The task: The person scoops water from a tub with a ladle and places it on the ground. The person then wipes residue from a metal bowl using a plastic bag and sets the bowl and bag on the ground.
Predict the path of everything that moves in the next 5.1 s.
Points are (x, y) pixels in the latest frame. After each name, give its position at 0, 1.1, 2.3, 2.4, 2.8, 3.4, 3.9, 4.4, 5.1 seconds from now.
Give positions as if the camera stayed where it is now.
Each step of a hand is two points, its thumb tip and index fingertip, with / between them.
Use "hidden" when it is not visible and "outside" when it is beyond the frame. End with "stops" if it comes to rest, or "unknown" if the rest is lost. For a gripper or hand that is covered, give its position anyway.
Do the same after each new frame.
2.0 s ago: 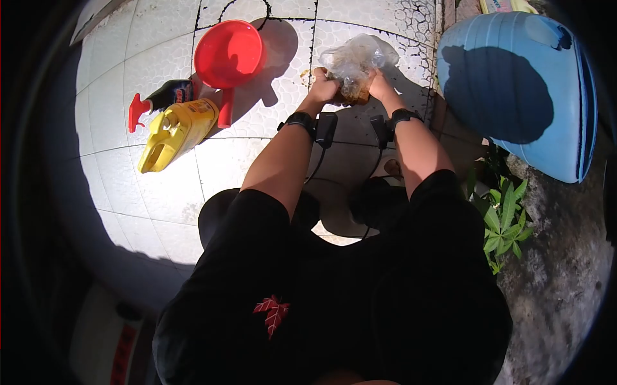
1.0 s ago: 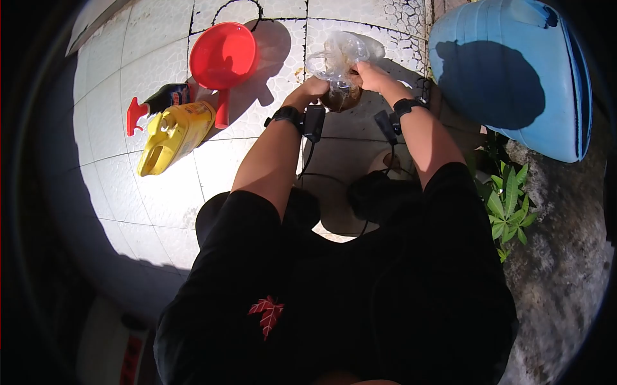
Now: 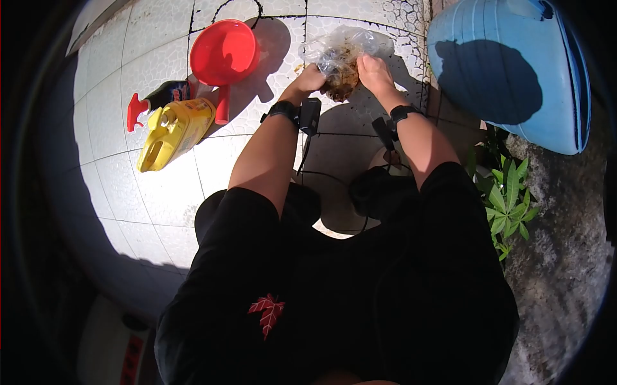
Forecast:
left hand: (335, 68)/(338, 74) (333, 69)/(340, 69) (331, 78)/(333, 80) (331, 82)/(334, 83) (327, 76)/(333, 74) (326, 68)/(334, 59) (330, 61)/(333, 61) (331, 66)/(335, 57) (329, 59)/(330, 50)
right hand: (360, 60)/(361, 61) (348, 60)/(354, 64) (367, 21)/(366, 17) (358, 21)/(356, 15) (347, 71)/(355, 67) (344, 59)/(345, 68) (347, 65)/(349, 64) (342, 67)/(343, 65) (348, 60)/(356, 57)

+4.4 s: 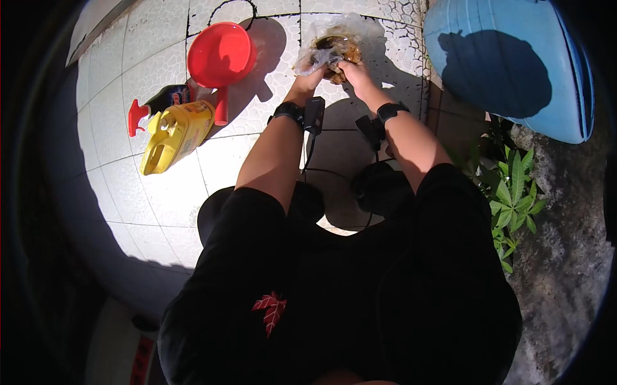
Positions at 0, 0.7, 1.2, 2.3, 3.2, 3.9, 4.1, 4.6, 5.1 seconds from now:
left hand: (326, 62)/(330, 53) (324, 55)/(324, 46) (322, 45)/(322, 36) (325, 45)/(327, 36) (336, 59)/(338, 49) (325, 52)/(333, 40) (321, 40)/(326, 36) (317, 42)/(321, 37) (323, 55)/(327, 48)
right hand: (338, 62)/(340, 60) (344, 55)/(352, 51) (341, 52)/(349, 48) (343, 50)/(349, 50) (336, 41)/(354, 39) (345, 42)/(349, 40) (340, 42)/(344, 38) (336, 47)/(343, 47) (341, 50)/(342, 48)

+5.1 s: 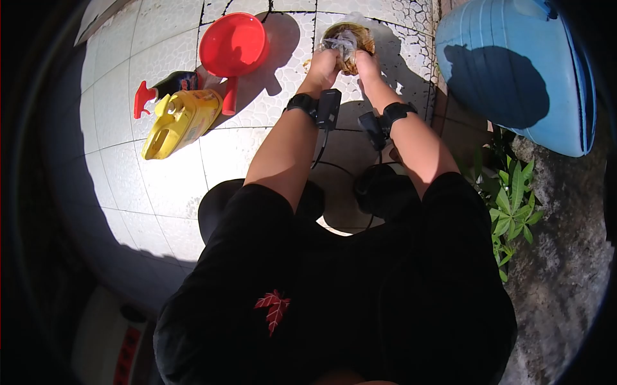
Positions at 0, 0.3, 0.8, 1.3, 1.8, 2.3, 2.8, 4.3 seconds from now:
clear plastic bag with brown residue: (345, 44) (342, 45) (335, 71) (337, 65) (328, 71) (335, 82) (339, 81) (324, 73)
small dirty metal bowl: (345, 44) (343, 44) (334, 94) (338, 79) (335, 86) (340, 85) (343, 88) (380, 51)
left hand: (338, 53)/(342, 47) (331, 51)/(338, 42) (319, 97)/(324, 92) (323, 85)/(331, 73) (318, 92)/(328, 78) (323, 87)/(331, 79) (325, 88)/(332, 82) (285, 94)/(287, 92)
right hand: (355, 51)/(355, 49) (369, 47)/(360, 47) (350, 49)/(361, 40) (352, 50)/(360, 39) (342, 50)/(343, 48) (328, 67)/(326, 64) (346, 74)/(345, 69) (398, 50)/(397, 55)

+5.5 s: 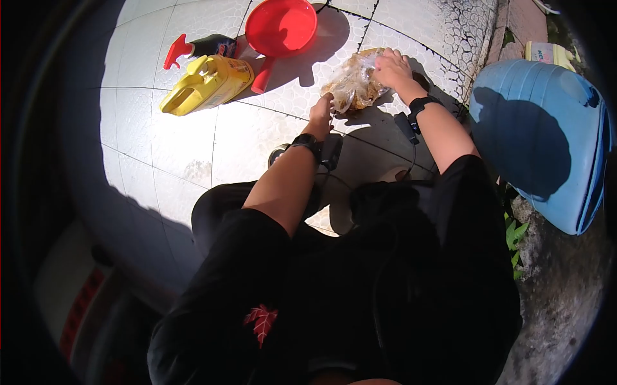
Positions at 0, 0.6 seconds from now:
clear plastic bag with brown residue: (355, 81) (388, 79)
left hand: (332, 96)/(331, 103) (348, 49)/(352, 57)
right hand: (376, 69)/(380, 62) (438, 49)/(436, 52)

